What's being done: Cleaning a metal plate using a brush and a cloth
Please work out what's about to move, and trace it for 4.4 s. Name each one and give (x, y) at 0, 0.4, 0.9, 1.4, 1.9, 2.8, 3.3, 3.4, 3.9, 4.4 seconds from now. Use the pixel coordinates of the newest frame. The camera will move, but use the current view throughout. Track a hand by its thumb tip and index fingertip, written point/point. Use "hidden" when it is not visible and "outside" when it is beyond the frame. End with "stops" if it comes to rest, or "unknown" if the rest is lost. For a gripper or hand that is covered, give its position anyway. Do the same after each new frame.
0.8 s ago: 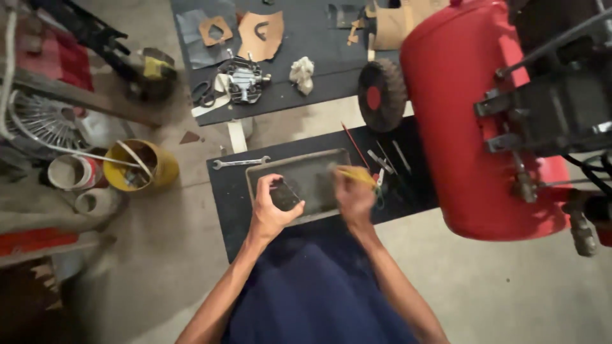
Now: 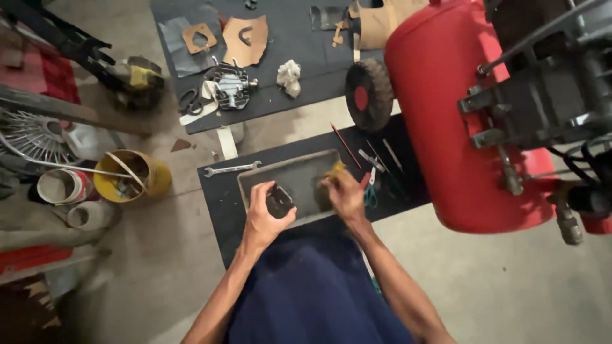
square metal valve plate: (279, 202) (284, 206) (280, 193) (276, 197) (278, 197) (273, 211) (275, 212) (276, 211) (278, 203) (294, 195)
yellow-handled paintbrush: (334, 175) (359, 173) (377, 175) (367, 180) (363, 182) (355, 178) stops
left hand: (293, 212)/(273, 183) (298, 213)/(279, 184) (290, 199)/(272, 173) (289, 207)/(269, 179) (290, 206)/(270, 178) (254, 214)/(288, 190) (254, 213)/(291, 192) (256, 212)/(291, 190) (267, 213)/(284, 184) (273, 194)/(268, 186)
right hand: (319, 180)/(326, 177) (344, 176)/(349, 174) (360, 175)/(365, 173) (367, 175)/(364, 182) (359, 180)/(361, 184) (352, 175)/(357, 176) (345, 194)/(354, 190) (341, 196)/(346, 190) (296, 209)/(293, 205) (314, 199)/(313, 196)

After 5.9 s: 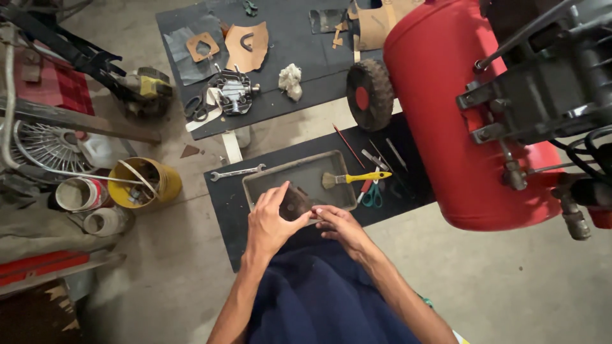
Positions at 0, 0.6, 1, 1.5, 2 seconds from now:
left hand: (310, 215)/(287, 182) (303, 217)/(286, 181) (299, 215)/(282, 182) (299, 211)/(287, 181) (278, 204)/(281, 180)
right hand: (316, 210)/(312, 209) (313, 206)/(307, 205) (309, 206)/(303, 206) (311, 197)/(303, 201) (313, 195)/(304, 197)

